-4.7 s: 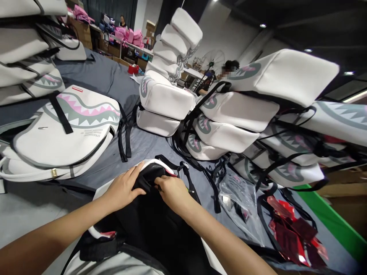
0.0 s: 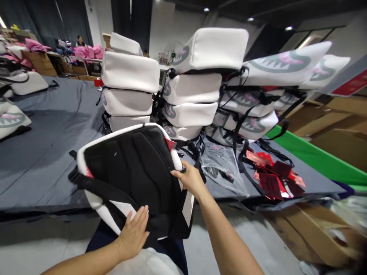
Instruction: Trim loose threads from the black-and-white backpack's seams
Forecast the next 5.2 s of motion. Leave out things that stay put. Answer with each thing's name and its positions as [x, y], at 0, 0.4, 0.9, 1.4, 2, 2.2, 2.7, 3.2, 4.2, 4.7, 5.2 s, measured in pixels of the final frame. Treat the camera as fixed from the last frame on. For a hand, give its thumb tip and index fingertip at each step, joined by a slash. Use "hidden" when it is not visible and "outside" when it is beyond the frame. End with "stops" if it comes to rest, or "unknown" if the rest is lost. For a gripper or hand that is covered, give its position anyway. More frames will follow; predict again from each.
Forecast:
white shark-print backpack with black back: [135, 180] [127, 207] [127, 201] [126, 198] [124, 196] [119, 199] [126, 193] [128, 185] [115, 187] stops
green thread-trimming tool: [182, 170] [163, 178] [161, 176] [162, 176] [152, 185] [158, 190] [165, 197] [173, 184] [164, 175] [163, 175] [168, 178]
left hand: [144, 233]/[153, 216] [155, 180]/[155, 177] [147, 178]/[142, 168] [136, 169]/[128, 164] [130, 168]/[125, 163] [131, 167]/[125, 162] [124, 175]/[123, 170] [135, 174]/[131, 170] [145, 183]/[144, 182] stops
right hand: [173, 173]/[175, 168] [158, 183]/[158, 175] [156, 178]/[158, 172] [156, 178]/[159, 173] [146, 180]/[146, 172] [153, 182]/[151, 179] [158, 195]/[156, 183] [168, 178]/[163, 175] [153, 172]/[154, 176] [152, 172]/[153, 177] [155, 173]/[156, 178]

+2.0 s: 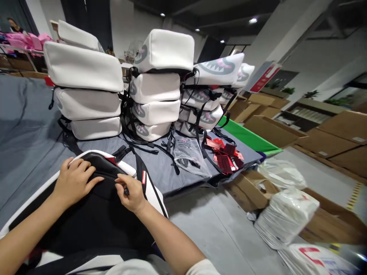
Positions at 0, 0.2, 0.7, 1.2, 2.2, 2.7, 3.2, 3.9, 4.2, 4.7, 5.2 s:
white shark-print backpack with black back: [89, 214] [84, 218] [92, 210] [95, 200] [79, 206] [79, 205] [75, 207] [71, 208] stops
green thread-trimming tool: [126, 190] [134, 193] [141, 198] [147, 183] [139, 176] [137, 176] [143, 178] [140, 180] stops
left hand: [100, 177]/[93, 172] [101, 175]/[93, 171] [93, 186]/[91, 182] [106, 183]/[102, 178] [120, 189]/[119, 188] stops
right hand: [119, 187]/[117, 178] [127, 186]/[126, 184] [133, 199]/[131, 187] [142, 178]/[137, 176] [127, 175]/[129, 180] stops

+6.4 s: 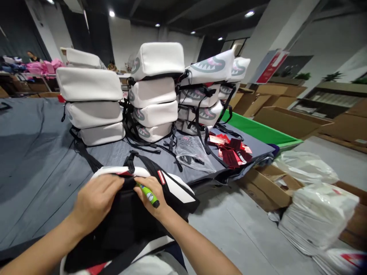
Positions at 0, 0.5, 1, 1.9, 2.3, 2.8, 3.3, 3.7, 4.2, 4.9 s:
white shark-print backpack with black back: [126, 222] [132, 212] [128, 210] [126, 207] [126, 206] [123, 205] [123, 206] [123, 206] [123, 203] [121, 203]
green thread-trimming tool: [149, 195] [144, 203] [145, 189] [142, 185] [142, 183] [138, 182] stops
left hand: [120, 186]/[125, 181] [128, 181]/[132, 159] [128, 182]/[132, 158] [132, 184]/[140, 158] [131, 177]/[138, 157] [129, 172]/[137, 158] [130, 175]/[136, 158] [130, 176]/[136, 159] [129, 173]/[136, 159] [129, 172]/[136, 160]
right hand: [136, 186]/[134, 179] [135, 195]/[131, 189] [138, 187]/[137, 177] [137, 186]/[135, 185] [138, 187]/[136, 184] [135, 186]/[131, 184] [136, 187]/[130, 186] [133, 185]/[132, 185] stops

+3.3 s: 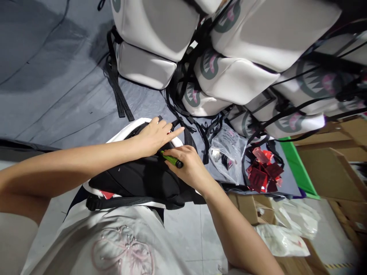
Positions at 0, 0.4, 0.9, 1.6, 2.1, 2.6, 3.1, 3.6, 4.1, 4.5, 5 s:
white shark-print backpack with black back: [143, 170] [143, 169] [143, 166] [141, 165] [142, 165] [144, 165] [143, 166] [143, 166] [145, 167] [151, 171] [157, 171]
green thread-trimming tool: [171, 159] [170, 158] [171, 158] [170, 158] [174, 158] [173, 159] [175, 159] [172, 159] [170, 159] [164, 159] [163, 160]
left hand: [163, 142]/[182, 128] [162, 143]/[180, 128] [164, 141]/[180, 129] [164, 139]/[179, 129] [164, 141]/[179, 129] [164, 139]/[179, 129] [164, 139]/[178, 130] [163, 141]/[178, 130] [163, 142]/[180, 129] [145, 146]/[167, 116] [143, 140]/[165, 116]
right hand: [166, 161]/[161, 157] [164, 158]/[163, 156] [165, 155]/[163, 156] [165, 155]/[163, 155] [165, 155]/[164, 155] [164, 155]/[162, 155] [167, 158]/[162, 154] [165, 158]/[161, 154] [165, 158]/[161, 154] [160, 158]/[157, 152] [157, 157]/[154, 151]

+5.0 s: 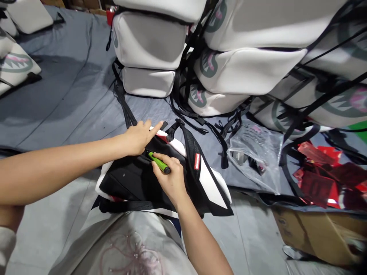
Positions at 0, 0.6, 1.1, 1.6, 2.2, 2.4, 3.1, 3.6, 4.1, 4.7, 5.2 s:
white shark-print backpack with black back: [158, 176] [162, 173] [154, 173] stops
green thread-trimming tool: [160, 163] [157, 158] stops
right hand: [154, 161]/[151, 155] [153, 157]/[151, 153] [152, 157]/[149, 153] stops

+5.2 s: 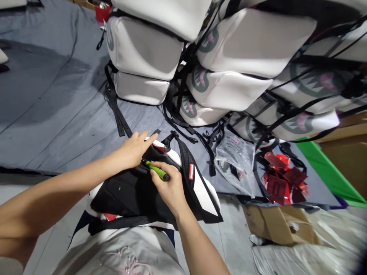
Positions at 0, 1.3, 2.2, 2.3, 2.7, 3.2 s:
white shark-print backpack with black back: [150, 188] [148, 191] [160, 191] [159, 193] [153, 197] [149, 204]
green thread-trimming tool: [158, 170] [240, 176] [221, 164] [227, 167] [245, 176] [169, 171]
small black-and-pink card: hidden hidden hidden [220, 163] [222, 169] [156, 168]
left hand: [138, 154]/[156, 135] [139, 153]/[154, 134] [139, 155]/[157, 135] [139, 155]/[156, 135] [142, 156]/[157, 134] [129, 175]/[137, 171]
right hand: [151, 170]/[148, 165] [240, 175]/[235, 169] [226, 167]/[221, 164] [228, 169]/[223, 165] [228, 166]/[221, 167] [169, 172]/[157, 171]

